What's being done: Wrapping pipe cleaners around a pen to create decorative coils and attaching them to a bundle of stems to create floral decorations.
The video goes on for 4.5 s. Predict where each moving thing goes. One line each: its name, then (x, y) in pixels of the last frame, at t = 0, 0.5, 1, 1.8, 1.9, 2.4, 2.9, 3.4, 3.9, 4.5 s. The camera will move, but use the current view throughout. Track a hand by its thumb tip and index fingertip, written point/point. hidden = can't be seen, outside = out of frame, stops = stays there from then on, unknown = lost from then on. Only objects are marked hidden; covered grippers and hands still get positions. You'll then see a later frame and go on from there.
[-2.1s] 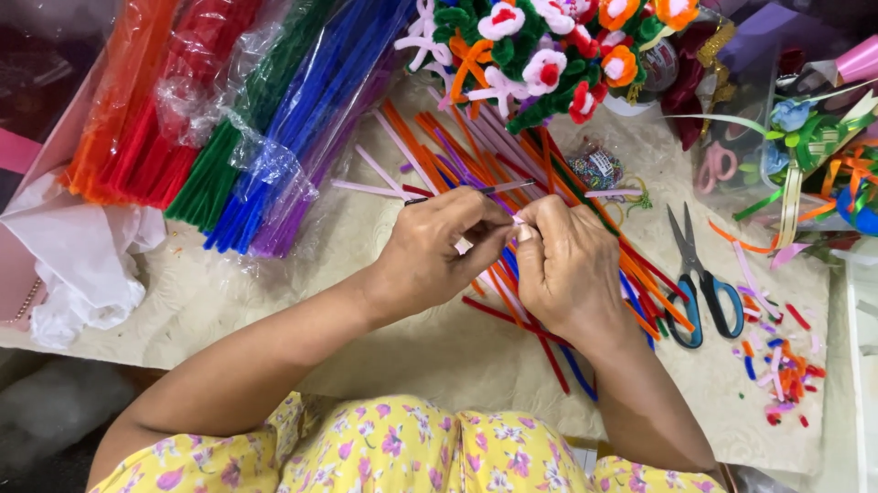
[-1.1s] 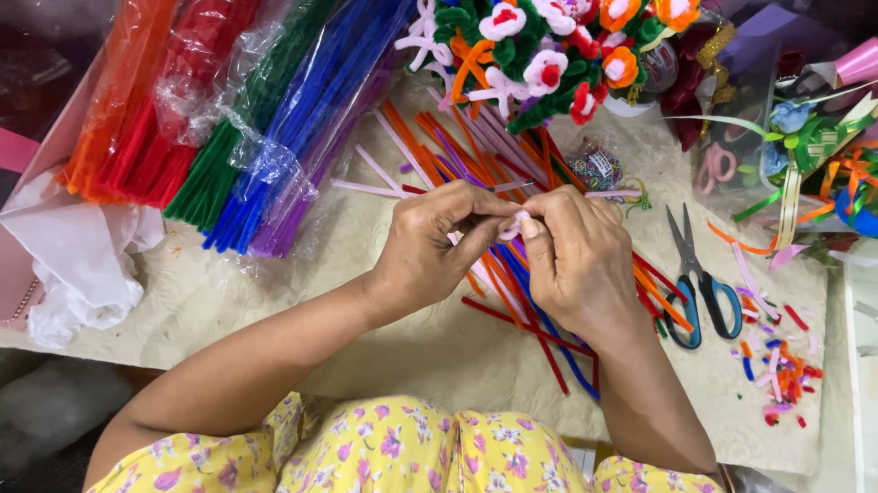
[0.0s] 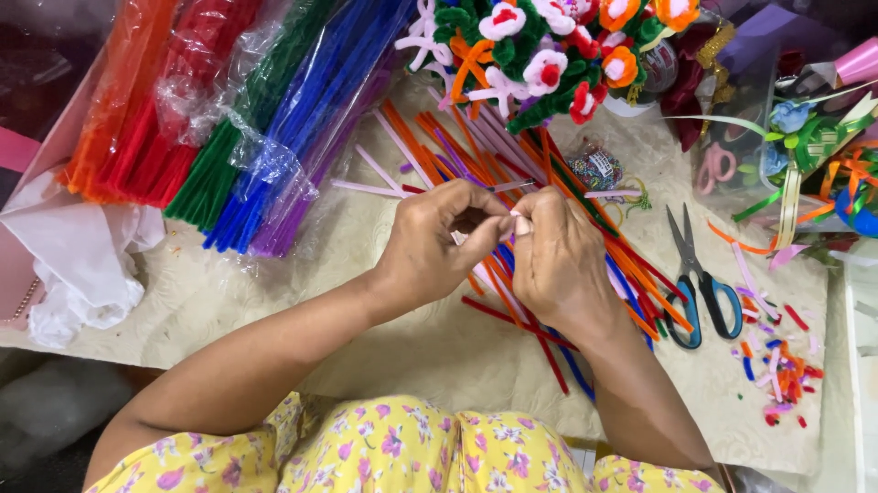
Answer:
pink pipe cleaner flower: (517, 220) (506, 215) (514, 229) (514, 216) (517, 220) (535, 246) (526, 265) (520, 277) (527, 244) (519, 257)
left hand: (502, 219)/(505, 214) (499, 203)/(502, 193) (513, 223)/(523, 200) (515, 209)/(524, 190) (517, 212)/(526, 192) (527, 238)/(532, 224) (533, 280)/(540, 254) (521, 283)/(536, 270) (516, 245)/(531, 224) (517, 262)/(522, 248)
right hand: (524, 218)/(517, 216) (531, 210)/(518, 195) (534, 228)/(526, 223) (551, 219)/(538, 193) (543, 236)/(518, 217) (551, 265)/(543, 245) (546, 273)/(545, 282) (528, 266)/(513, 269) (545, 245)/(543, 244) (526, 259)/(531, 264)

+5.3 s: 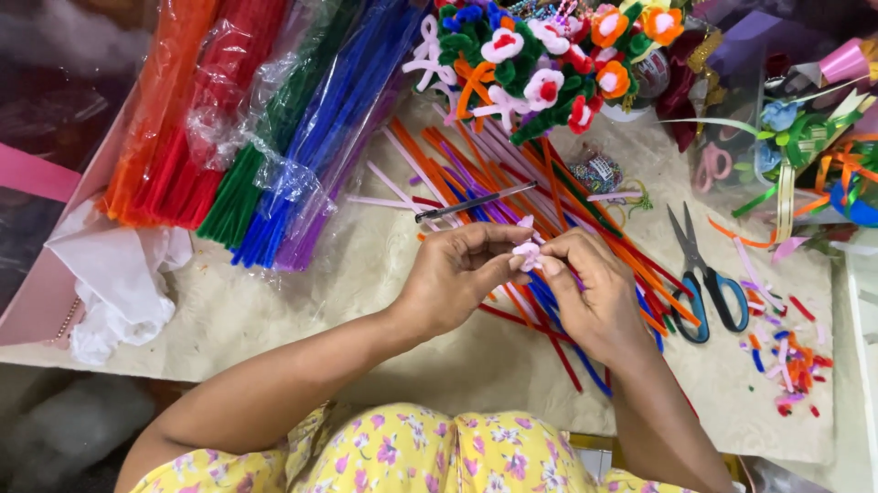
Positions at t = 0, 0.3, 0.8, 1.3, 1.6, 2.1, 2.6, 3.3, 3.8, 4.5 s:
pink pipe cleaner flower: (528, 256) (512, 256) (478, 227) (461, 215) (466, 205) (503, 212) (554, 231) (570, 246) (553, 228) (545, 237)
left hand: (523, 259)/(532, 231) (496, 266)/(504, 228) (472, 231)/(484, 207) (460, 218)/(475, 200) (463, 206)/(477, 187) (493, 208)/(511, 195) (545, 232)/(565, 207) (570, 251)/(575, 226) (553, 232)/(551, 220) (545, 238)/(550, 220)
right hand: (546, 256)/(538, 258) (520, 261)/(520, 261) (491, 224)/(489, 232) (481, 211)/(464, 192) (485, 202)/(479, 216) (515, 213)/(500, 221) (565, 227)/(555, 244) (569, 247)/(559, 256) (583, 230)/(559, 208) (558, 227)/(555, 234)

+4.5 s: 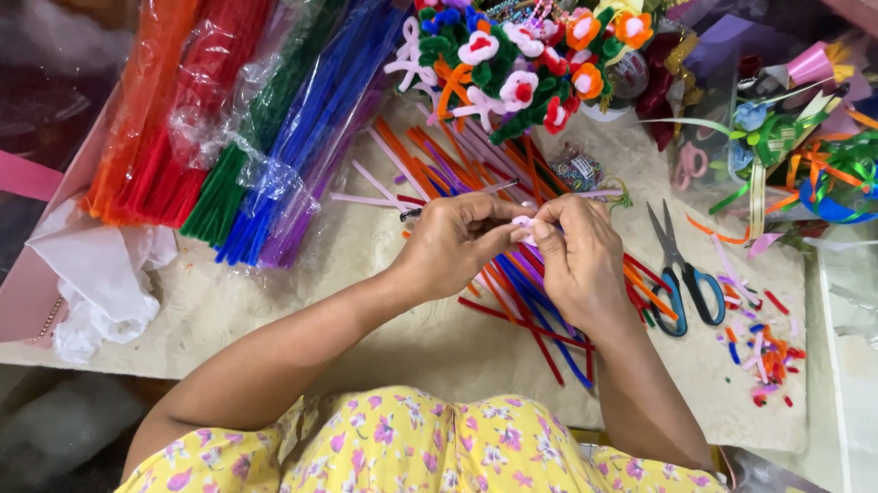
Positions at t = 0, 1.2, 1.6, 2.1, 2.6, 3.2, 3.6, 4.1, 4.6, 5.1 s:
black and clear pen: (473, 196) (461, 200) (456, 201) (460, 202) (469, 185) (460, 194) (496, 213) (569, 232) (603, 237) (587, 187)
long pink pipe cleaner: hidden (424, 194) (424, 194) (446, 238) (479, 234) (550, 203) (552, 219) (616, 205) (612, 198) (569, 179)
left hand: (525, 230)/(530, 213) (411, 211)/(413, 205) (409, 222)/(408, 210) (420, 211)/(419, 196) (426, 203)/(423, 189) (435, 197)/(442, 189) (481, 203)/(486, 198) (548, 224)/(547, 201) (584, 221)/(580, 198) (565, 192)/(545, 168)
right hand: (537, 220)/(535, 227) (544, 235)/(549, 210) (465, 263)/(465, 254) (469, 278)/(475, 274) (531, 273)/(529, 260) (627, 255)/(612, 244) (664, 245)/(628, 225) (692, 210)/(669, 184) (645, 171)/(624, 156) (540, 234)/(523, 223)

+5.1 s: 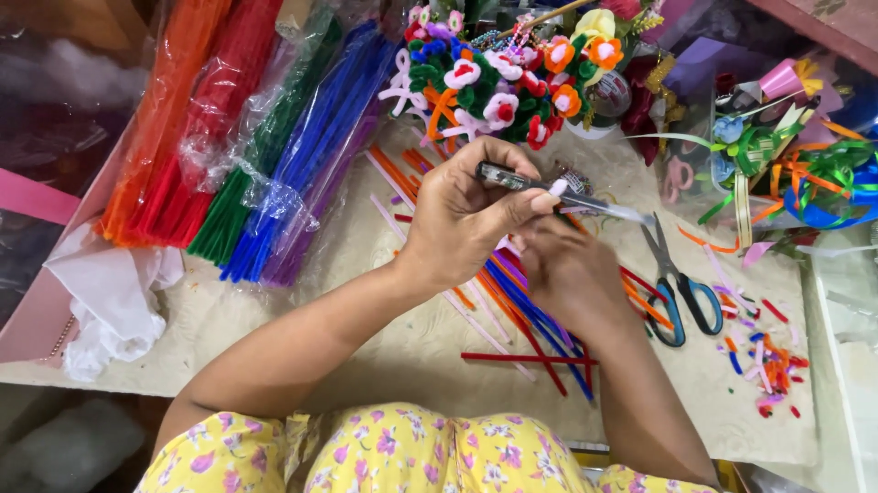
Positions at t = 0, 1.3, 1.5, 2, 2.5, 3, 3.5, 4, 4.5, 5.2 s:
black and clear pen: (564, 196) (582, 268) (593, 270) (552, 198) (580, 269) (558, 203) (581, 256) (556, 223) (564, 196) (560, 182)
long pink pipe cleaner: (554, 192) (612, 232) (573, 239) (541, 238) (611, 252) (551, 222) (578, 248) (564, 240) (558, 197) (559, 184)
left hand: (545, 201)/(526, 180) (562, 258)/(577, 240) (565, 244)/(575, 214) (552, 199)/(554, 193) (566, 254)/(577, 236) (547, 199)/(550, 187) (560, 235)/(563, 212) (558, 219)/(554, 210) (540, 189)/(532, 169) (550, 194)/(539, 181)
right hand: (531, 246)/(515, 236) (667, 166)/(629, 185) (552, 202)/(548, 218) (524, 315)/(525, 321) (670, 212)/(649, 238) (534, 285)/(556, 308) (588, 235)/(578, 240) (600, 264)/(585, 281) (554, 216)/(541, 231) (552, 215)/(530, 215)

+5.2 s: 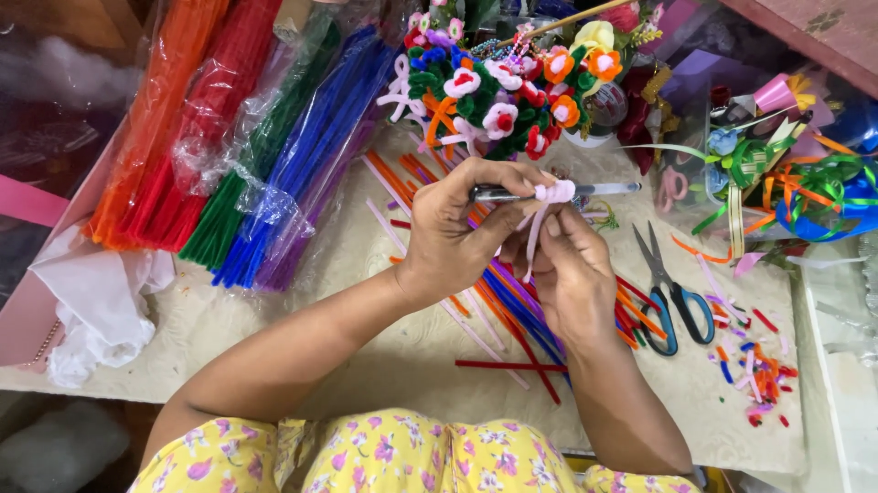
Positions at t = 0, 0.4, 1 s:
black and clear pen: (556, 192) (563, 208) (507, 252)
long pink pipe cleaner: (554, 193) (565, 208) (520, 253)
left hand: (546, 203)/(535, 191) (551, 223)/(556, 221) (529, 215)/(540, 120)
right hand: (547, 223)/(525, 223) (555, 234)/(539, 241) (533, 247)/(539, 268)

